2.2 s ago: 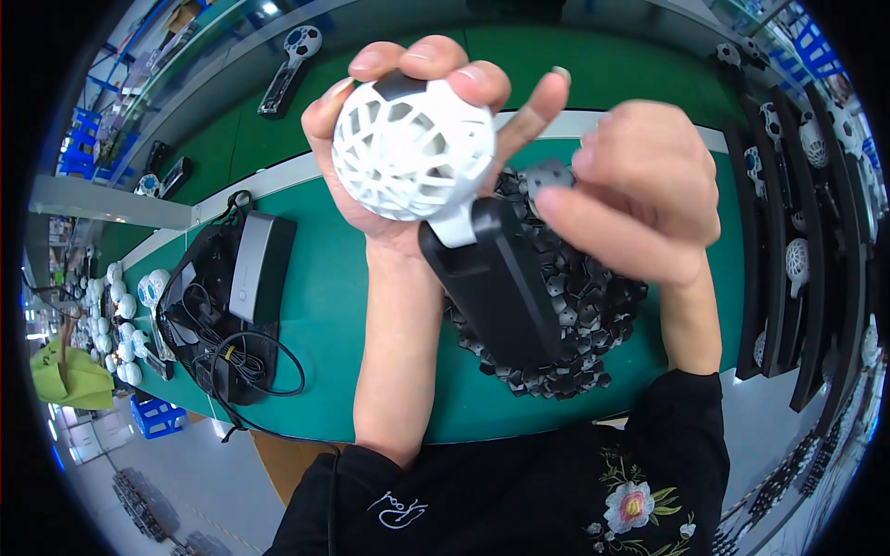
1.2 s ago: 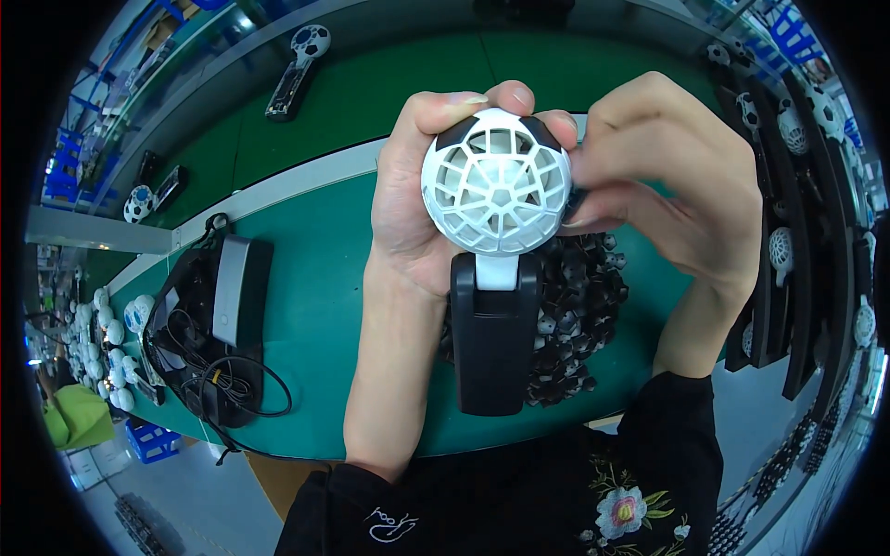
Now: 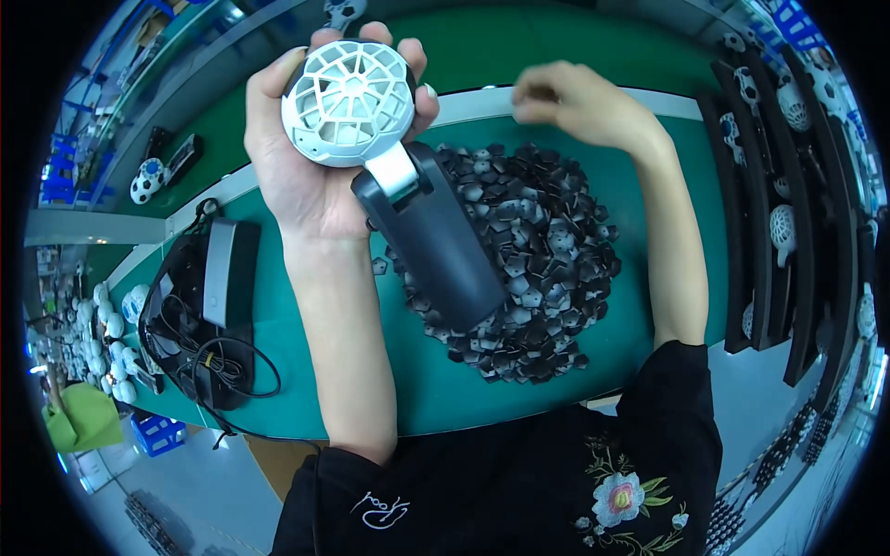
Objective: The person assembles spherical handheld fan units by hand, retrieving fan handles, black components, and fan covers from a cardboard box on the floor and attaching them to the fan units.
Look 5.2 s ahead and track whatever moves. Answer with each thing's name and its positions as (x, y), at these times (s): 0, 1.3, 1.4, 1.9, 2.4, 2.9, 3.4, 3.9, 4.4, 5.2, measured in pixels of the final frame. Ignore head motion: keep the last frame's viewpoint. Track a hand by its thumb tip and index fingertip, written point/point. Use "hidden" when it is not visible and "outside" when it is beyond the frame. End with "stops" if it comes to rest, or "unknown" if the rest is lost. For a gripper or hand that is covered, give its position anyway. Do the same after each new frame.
soccer-ball fan with black handle: (389, 170) (455, 124) (458, 124) (466, 116) (535, 120) (430, 68) (680, 50) stops
soccer-ball fan with black handle: (341, 17) (341, 17) (341, 17) (341, 17) (341, 17) (341, 17) outside (371, 10) (366, 108) (394, 164)
small black pentagon panel: hidden (475, 65) (484, 62) (440, 109) hidden hidden hidden hidden hidden hidden
left hand: (293, 66)/(326, 33) (324, 29)/(356, 2) (323, 26)/outside (363, 18)/outside (517, 99)/(456, 12) (322, 54)/(292, 40) (295, 59)/(305, 37) (272, 66)/(303, 49) (346, 49)/(363, 37) (351, 65)/(382, 46)
right hand: (524, 112)/(536, 105) (484, 68)/(467, 66) (486, 61)/(466, 57) (446, 135)/(445, 89) (501, 91)/(505, 38) (461, 126)/(429, 63) (498, 30)/(516, 5) (514, 14)/(456, 43) (449, 157)/(459, 149) (437, 55)/(440, 35)

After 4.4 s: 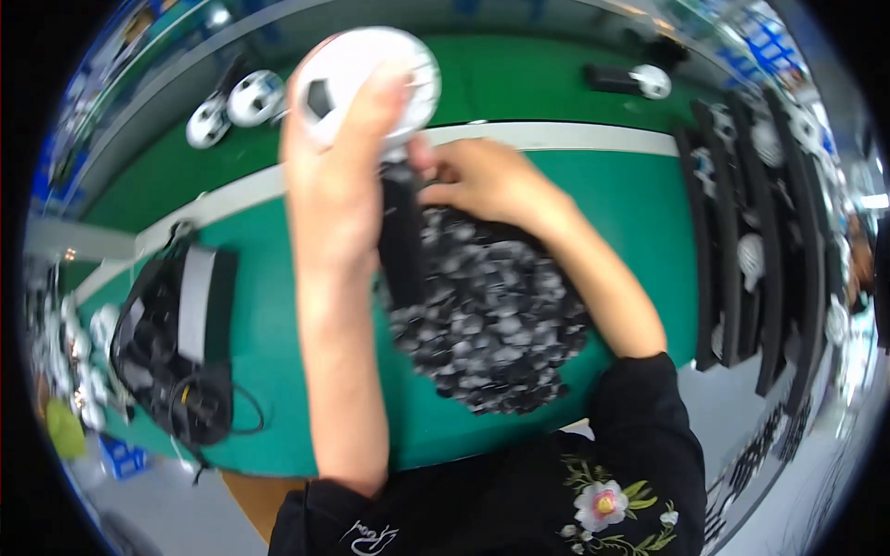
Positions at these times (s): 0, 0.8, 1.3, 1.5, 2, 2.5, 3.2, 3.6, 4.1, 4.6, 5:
soccer-ball fan with black handle: (387, 150) (416, 207) (408, 212) (401, 210) (346, 192) (348, 188) (332, 175) (280, 180) (283, 163) (374, 200) (392, 190)
small black pentagon panel: hidden hidden hidden hidden hidden hidden (434, 165) (451, 144) (431, 161) (407, 183) hidden
left hand: (370, 84)/(377, 70) (364, 100)/(391, 81) (348, 99)/(378, 83) (339, 101)/(372, 85) (263, 117)/(282, 81) (228, 131)/(260, 78) (255, 96)/(277, 59) (346, 110)/(335, 72) (355, 95)/(333, 72) (386, 89)/(387, 85) (369, 116)/(361, 85)
right hand: (435, 195)/(444, 187) (469, 108)/(475, 88) (414, 175)/(432, 132) (406, 168)/(421, 129) (432, 213)/(432, 203) (429, 216)/(398, 215) (442, 177)/(443, 150) (476, 148)/(486, 133) (471, 163)/(466, 136) (423, 191)/(434, 152) (403, 165)/(411, 131)

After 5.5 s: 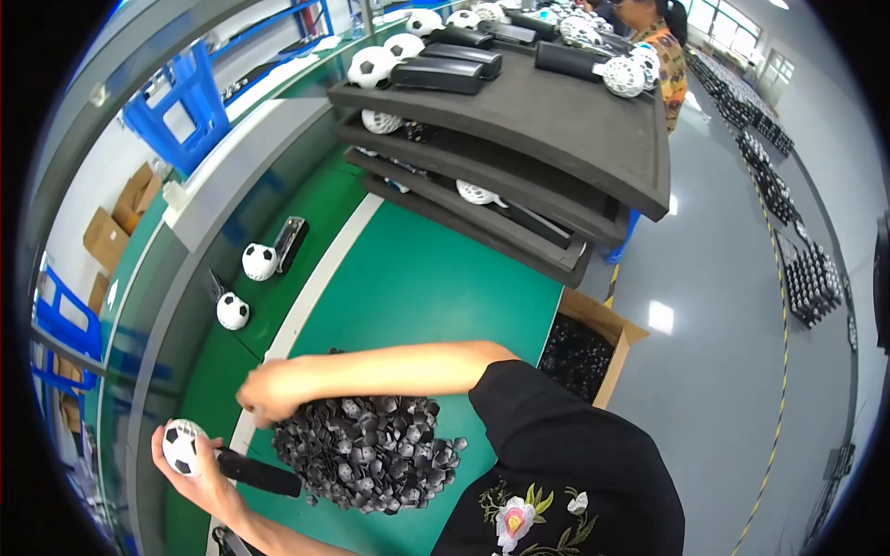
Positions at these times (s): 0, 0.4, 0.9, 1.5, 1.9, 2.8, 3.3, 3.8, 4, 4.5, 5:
soccer-ball fan with black handle: (218, 461) (212, 479) (224, 480) (219, 475) (230, 469) (235, 467) (210, 462) (235, 466) (245, 473) (255, 467) (257, 464)
left hand: (190, 441)/(162, 423) (158, 462)/(153, 435) (159, 473)/(154, 439) (156, 489)/(147, 454) (171, 484)/(160, 443) (175, 467)/(165, 423) (178, 478)/(158, 433) (189, 479)/(165, 438) (185, 492)/(163, 448) (182, 466)/(170, 440) (183, 474)/(172, 447)
right hand: (256, 425)/(248, 408) (290, 427)/(286, 423) (279, 437)/(273, 445) (237, 400)/(219, 400) (209, 371)/(209, 371) (217, 461)/(206, 441) (234, 483)/(180, 446) (280, 369)/(281, 363) (285, 385)/(286, 377) (264, 406)/(261, 402) (218, 425)/(206, 417)

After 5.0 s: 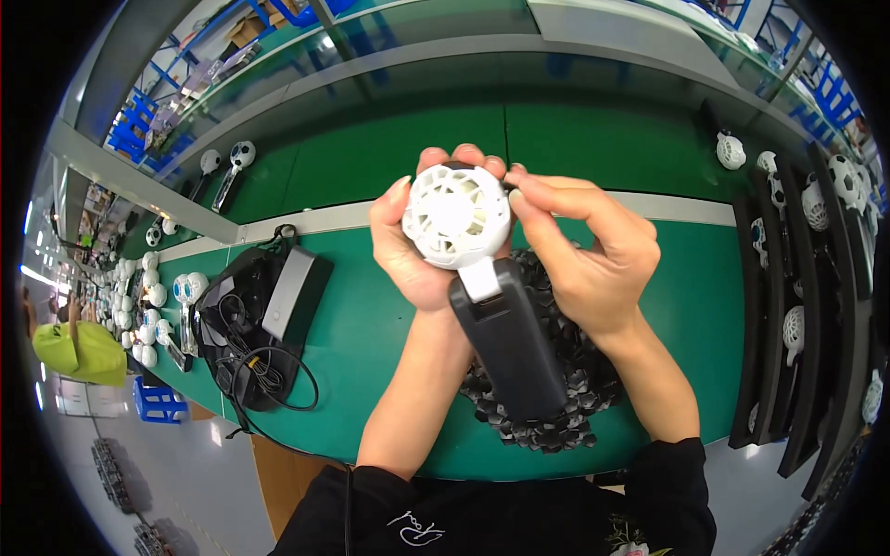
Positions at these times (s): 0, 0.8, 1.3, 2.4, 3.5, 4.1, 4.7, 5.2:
soccer-ball fan with black handle: (477, 274) (487, 245) (465, 252) (490, 226) (695, 114) stops
soccer-ball fan with black handle: (235, 170) (235, 170) (235, 170) (235, 170) (235, 170) (330, 132) (379, 79) (289, 230)
left hand: (389, 189)/(427, 156) (357, 200)/(390, 155) (383, 177)/(412, 152) (404, 162)/(428, 134) (368, 172)/(374, 161) (339, 128)/(321, 110) (344, 76)/(334, 73) (157, 314)/(229, 21)
right hand: (521, 214)/(525, 193) (483, 267)/(461, 209) (488, 235)/(476, 220) (492, 217)/(472, 210) (607, 219)/(599, 217) (595, 216)/(589, 220) (615, 221)/(606, 223) (597, 298)/(598, 290)

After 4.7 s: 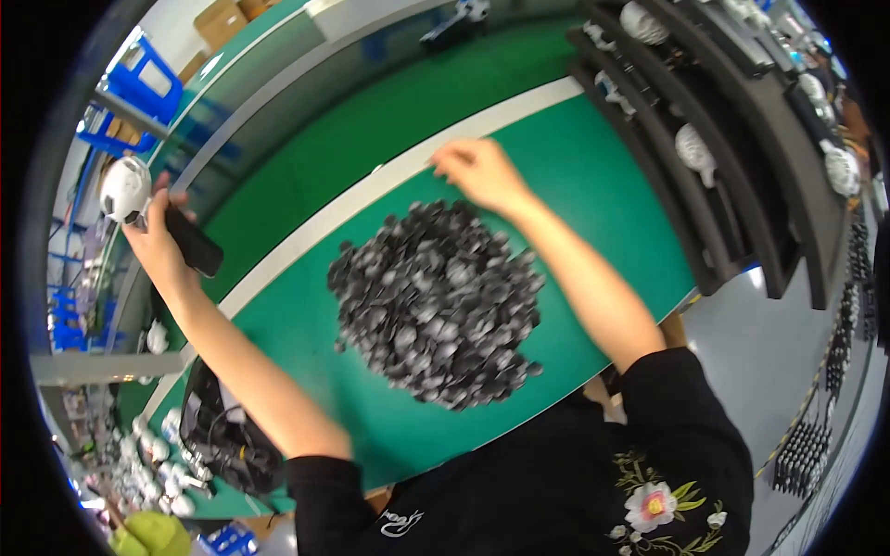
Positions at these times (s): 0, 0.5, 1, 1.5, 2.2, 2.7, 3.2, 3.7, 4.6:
soccer-ball fan with black handle: (156, 213) (162, 352) hidden (200, 262) (204, 270) (154, 271) (200, 269) (210, 221) (232, 226)
left hand: (159, 207)/(157, 206) (99, 428)/(52, 295) (94, 378)/(66, 270) (298, 137)/(309, 114) (284, 139)/(304, 138) (257, 166)/(256, 139) (153, 232)/(163, 186) (237, 223)/(241, 123) (193, 219)/(207, 141)
right hand: (436, 162)/(433, 168) (447, 241)/(449, 232) (356, 226)/(345, 215) (384, 98)/(361, 63) (367, 164)/(358, 82) (422, 140)/(418, 109) (390, 208)/(395, 204) (306, 157)/(299, 140) (368, 167)/(360, 162)

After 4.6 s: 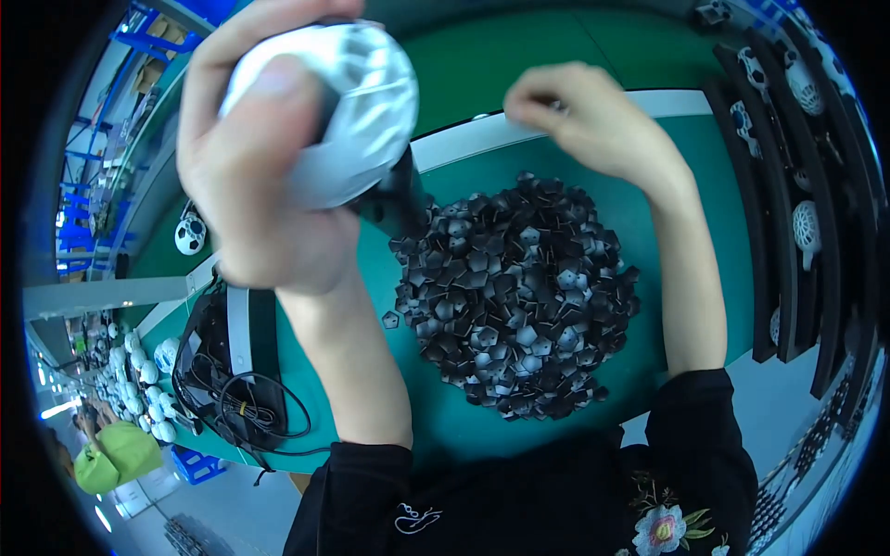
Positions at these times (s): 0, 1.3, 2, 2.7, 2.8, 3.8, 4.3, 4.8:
soccer-ball fan with black handle: (348, 139) (372, 169) (411, 137) (391, 139) (375, 134) (308, 147) (354, 140) (400, 113)
small black pentagon panel: hidden hidden hidden hidden hidden hidden (441, 119) (422, 104)
left hand: (262, 108)/outside (201, 128)/(244, 40) (259, 113)/(293, 35) (232, 204)/(292, 54) (224, 210)/(284, 45) (164, 121)/(214, 31) (272, 51)/(318, 8) (379, 24)/(407, 13)
right hand: (520, 114)/(507, 103) (536, 166)/(526, 151) (464, 103)/(449, 66) (450, 144)/(444, 68) (436, 163)/(427, 86) (471, 218)/(472, 199) (443, 120)/(421, 110) (444, 112)/(437, 75)

